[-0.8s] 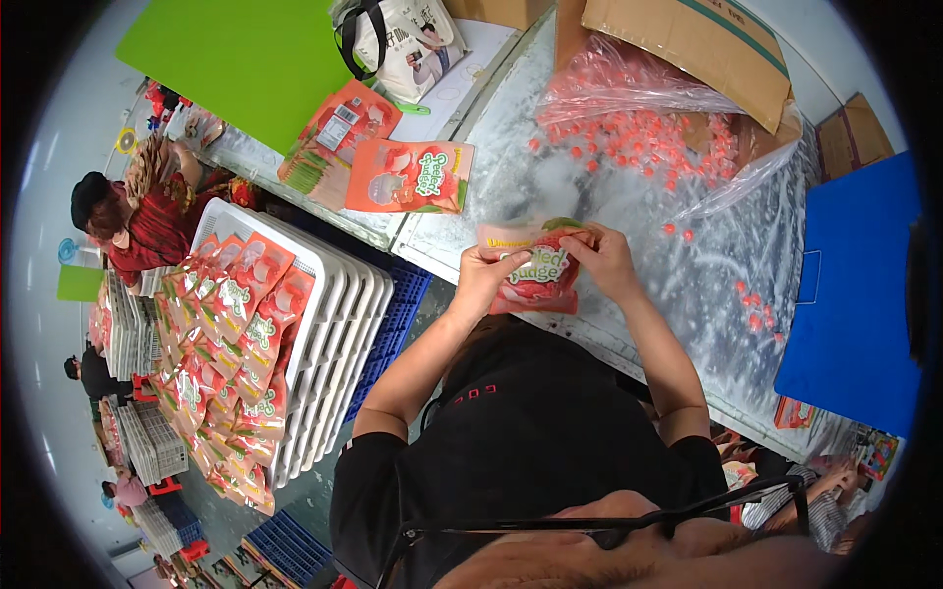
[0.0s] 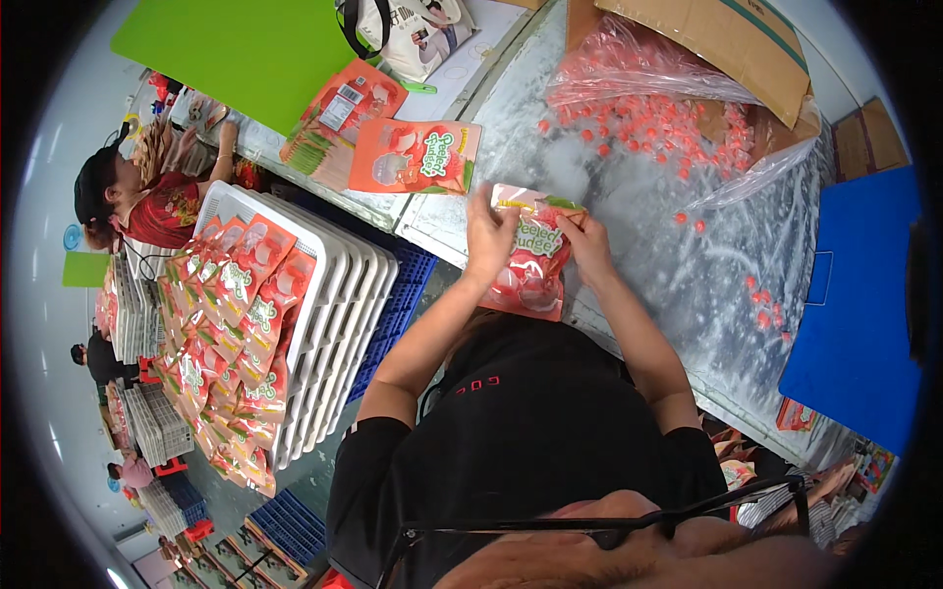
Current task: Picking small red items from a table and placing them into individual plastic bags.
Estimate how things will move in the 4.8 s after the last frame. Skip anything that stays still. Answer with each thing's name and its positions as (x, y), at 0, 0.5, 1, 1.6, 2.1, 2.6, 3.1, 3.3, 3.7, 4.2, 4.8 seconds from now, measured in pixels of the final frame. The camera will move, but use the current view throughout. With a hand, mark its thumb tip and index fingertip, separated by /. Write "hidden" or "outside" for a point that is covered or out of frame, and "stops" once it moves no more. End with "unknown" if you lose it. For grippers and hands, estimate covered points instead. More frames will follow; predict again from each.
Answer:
filled red candy pouch: (528, 253) (527, 251) (516, 258) (335, 220) (220, 213) (216, 220) (212, 228) stops
red candy pouch: (414, 156) (414, 156) (414, 156) (414, 156) (414, 156) (414, 156) (414, 156) (407, 156) (444, 171) (467, 213) (508, 268)
left hand: (517, 210)/(493, 187) (571, 280)/(552, 221) (509, 218)/(516, 217) (296, 201)/(312, 190) (213, 208)/(194, 211) (220, 202)/(207, 196) (477, 176)/(460, 167) (459, 165)/(453, 164) (478, 186)/(469, 196) (507, 214)/(499, 220) (517, 289)/(544, 215)
right hand: (558, 217)/(550, 214) (557, 218)/(550, 215) (544, 219)/(537, 214) (472, 159)/(453, 155) (574, 201)/(567, 203) (642, 185)/(642, 177) (594, 187)/(592, 176) (573, 193)/(571, 180) (496, 202)/(485, 179) (497, 277)/(497, 253) (516, 277)/(518, 272)

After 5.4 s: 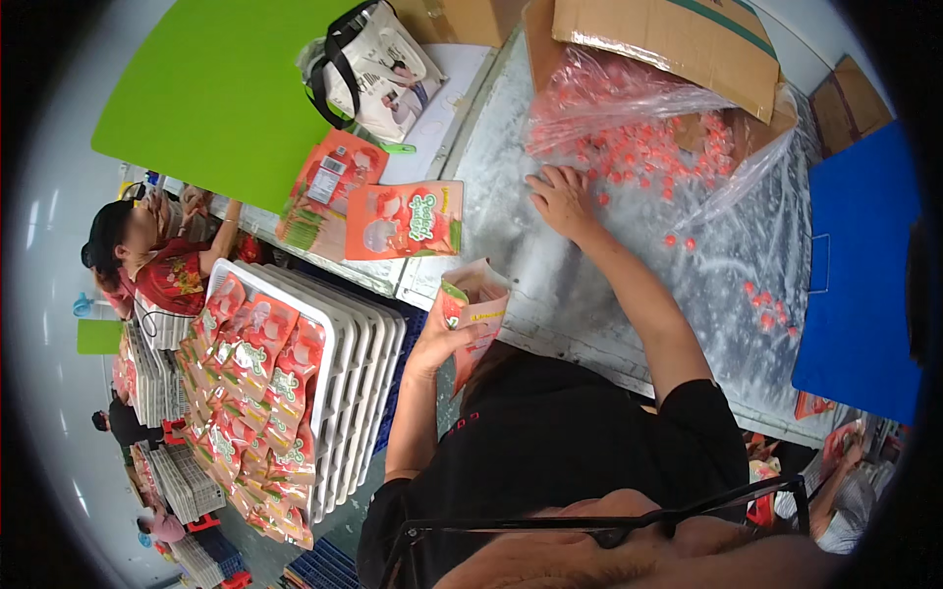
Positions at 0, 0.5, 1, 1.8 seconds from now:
red candy pouch: (471, 315) (487, 326) (479, 321) (496, 300)
handful of small red candies: (578, 180) (588, 255) (580, 255) (558, 267)
left hand: (485, 331)/(474, 274) (494, 334)/(480, 272) (486, 328)/(472, 265) (521, 315)/(510, 255)
right hand: (534, 200)/(533, 178) (624, 233)/(621, 205) (558, 279)/(565, 230) (546, 272)/(548, 252)

